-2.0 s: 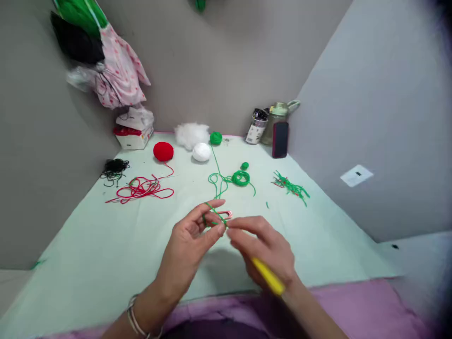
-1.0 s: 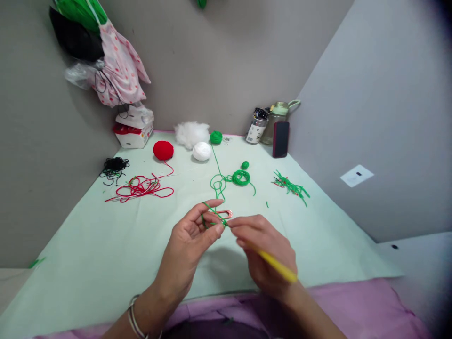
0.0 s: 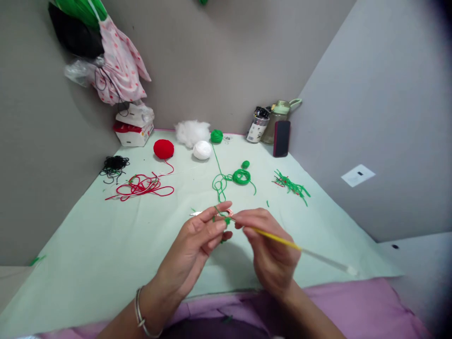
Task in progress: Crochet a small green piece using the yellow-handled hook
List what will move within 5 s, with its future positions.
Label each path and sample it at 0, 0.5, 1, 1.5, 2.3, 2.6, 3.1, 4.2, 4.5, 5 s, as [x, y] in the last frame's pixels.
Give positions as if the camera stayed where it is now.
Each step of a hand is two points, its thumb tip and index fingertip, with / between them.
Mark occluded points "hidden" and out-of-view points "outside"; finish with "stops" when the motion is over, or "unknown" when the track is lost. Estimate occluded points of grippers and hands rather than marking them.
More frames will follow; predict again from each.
yellow-handled crochet hook: [281, 241] [274, 209] [280, 257] [270, 267] [271, 208] [279, 265] [278, 230] [280, 212] [274, 217] [269, 215]
left hand: [230, 218]/[231, 204] [230, 221]/[232, 206] [224, 216]/[223, 200] [228, 219]/[224, 202] [228, 221]/[230, 207] [229, 222]/[227, 205] [234, 225]/[235, 207] [228, 222]/[231, 212] [233, 225]/[232, 209] [223, 217]/[224, 206]
right hand: [246, 225]/[236, 220] [253, 213]/[242, 218] [241, 236]/[226, 232] [236, 238]/[223, 228] [253, 212]/[243, 217] [241, 236]/[227, 232] [243, 224]/[232, 225] [259, 212]/[251, 216] [247, 218]/[239, 219] [251, 214]/[243, 216]

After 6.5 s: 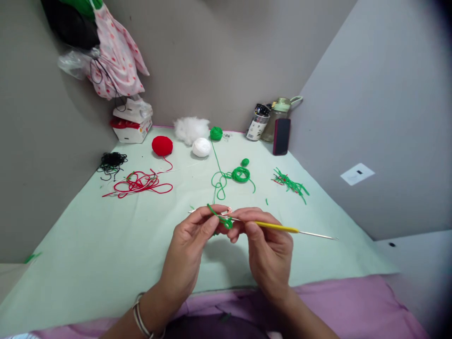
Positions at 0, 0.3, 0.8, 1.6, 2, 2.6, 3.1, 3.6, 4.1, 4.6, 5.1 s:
yellow-handled crochet hook: [278, 227] [275, 227] [278, 246] [276, 245] [274, 229] [281, 236] [242, 280] [273, 224] [274, 225] [273, 247] [281, 225]
small green crochet piece with yarn: [227, 223] [227, 223] [229, 223] [227, 222] [224, 221] [219, 221] [223, 221] [226, 222] [226, 219] [225, 222] [216, 217]
left hand: [220, 214]/[226, 212] [227, 220]/[223, 204] [227, 220]/[224, 204] [226, 218]/[220, 197] [222, 216]/[218, 197] [219, 212]/[216, 197] [224, 217]/[219, 196] [231, 221]/[228, 203] [229, 222]/[222, 201] [227, 217]/[225, 203] [220, 215]/[220, 201]
right hand: [246, 219]/[238, 219] [243, 220]/[236, 219] [234, 226]/[234, 224] [237, 227]/[229, 222] [242, 221]/[234, 221] [244, 227]/[229, 228] [227, 238]/[210, 232] [239, 217]/[231, 219] [240, 216]/[232, 217] [235, 226]/[226, 222] [244, 218]/[236, 217]

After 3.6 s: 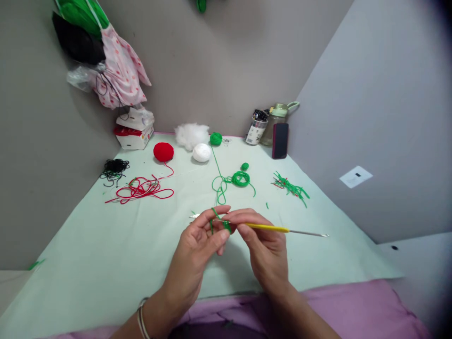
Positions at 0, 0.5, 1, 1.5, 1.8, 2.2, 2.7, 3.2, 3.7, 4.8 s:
yellow-handled crochet hook: [271, 228] [273, 229] [272, 250] [279, 229] [260, 214] [266, 223] [262, 269] [274, 229] [271, 226] [260, 257]
small green crochet piece with yarn: [227, 226] [226, 224] [226, 226] [217, 221] [223, 227] [225, 227] [222, 223] [226, 226] [224, 228] [221, 221]
left hand: [231, 226]/[228, 208] [230, 226]/[223, 206] [228, 221]/[225, 208] [221, 219]/[221, 205] [225, 223]/[222, 203] [228, 222]/[224, 201] [225, 220]/[220, 202] [229, 224]/[227, 208] [225, 221]/[223, 203] [229, 222]/[226, 206]
right hand: [239, 221]/[231, 223] [240, 221]/[232, 221] [235, 231]/[226, 227] [244, 223]/[236, 221] [242, 215]/[235, 218] [238, 221]/[228, 223] [232, 237]/[219, 233] [237, 222]/[226, 223] [242, 222]/[232, 223] [232, 232]/[220, 228]

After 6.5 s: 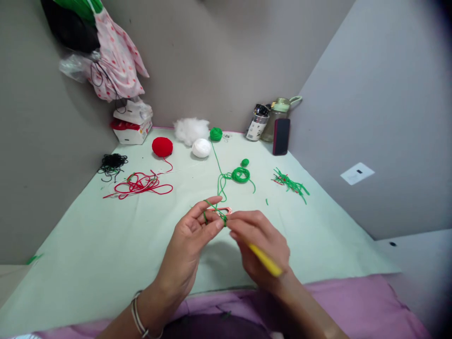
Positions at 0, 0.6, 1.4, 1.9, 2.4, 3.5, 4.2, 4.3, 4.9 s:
yellow-handled crochet hook: [266, 261] [261, 251] [273, 212] [273, 221] [283, 218] [276, 224] [271, 209] [273, 209] [274, 222]
left hand: [226, 215]/[222, 198] [229, 218]/[226, 201] [224, 217]/[225, 200] [227, 218]/[228, 205] [222, 213]/[225, 202] [231, 221]/[231, 206] [227, 221]/[229, 207] [225, 219]/[228, 206] [233, 222]/[232, 206]
right hand: [233, 230]/[219, 227] [231, 227]/[221, 221] [249, 215]/[235, 219] [244, 218]/[233, 219] [249, 216]/[239, 214] [240, 219]/[229, 220] [250, 213]/[237, 217] [253, 213]/[239, 218] [242, 217]/[232, 220]

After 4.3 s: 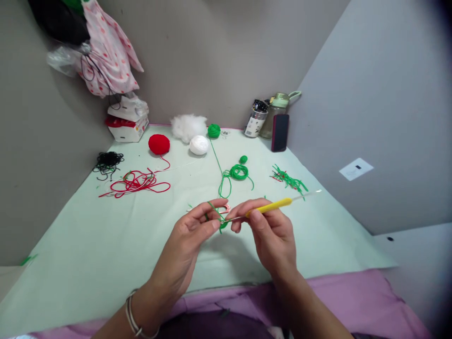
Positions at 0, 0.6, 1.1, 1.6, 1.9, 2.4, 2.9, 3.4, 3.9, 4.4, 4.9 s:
yellow-handled crochet hook: [272, 205] [273, 219] [273, 214] [279, 254] [286, 242] [248, 263] [274, 206] [257, 266] [252, 264] [276, 222] [273, 221]
small green crochet piece with yarn: [222, 224] [227, 222] [223, 220] [223, 218] [223, 218] [222, 215] [229, 220] [226, 217] [224, 214] [227, 220] [226, 219]
right hand: [251, 210]/[237, 215] [240, 214]/[230, 218] [245, 213]/[235, 214] [239, 232]/[225, 226] [245, 224]/[231, 220] [233, 229]/[220, 220] [251, 211]/[237, 214] [236, 230]/[220, 225] [234, 229]/[221, 223] [240, 217]/[230, 218] [241, 217]/[232, 217]

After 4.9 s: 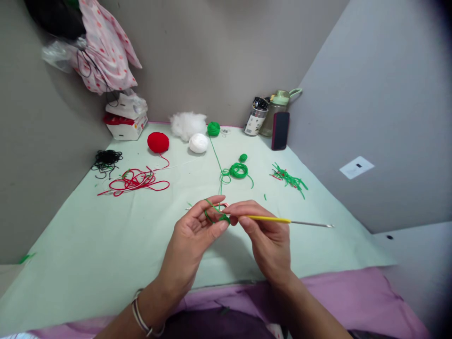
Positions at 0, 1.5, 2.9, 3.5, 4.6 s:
yellow-handled crochet hook: [273, 219] [285, 217] [289, 246] [289, 240] [283, 212]
right hand: [240, 215]/[230, 215] [255, 214]/[243, 217] [243, 229]/[231, 227] [247, 225]/[235, 224] [256, 211]/[244, 213]

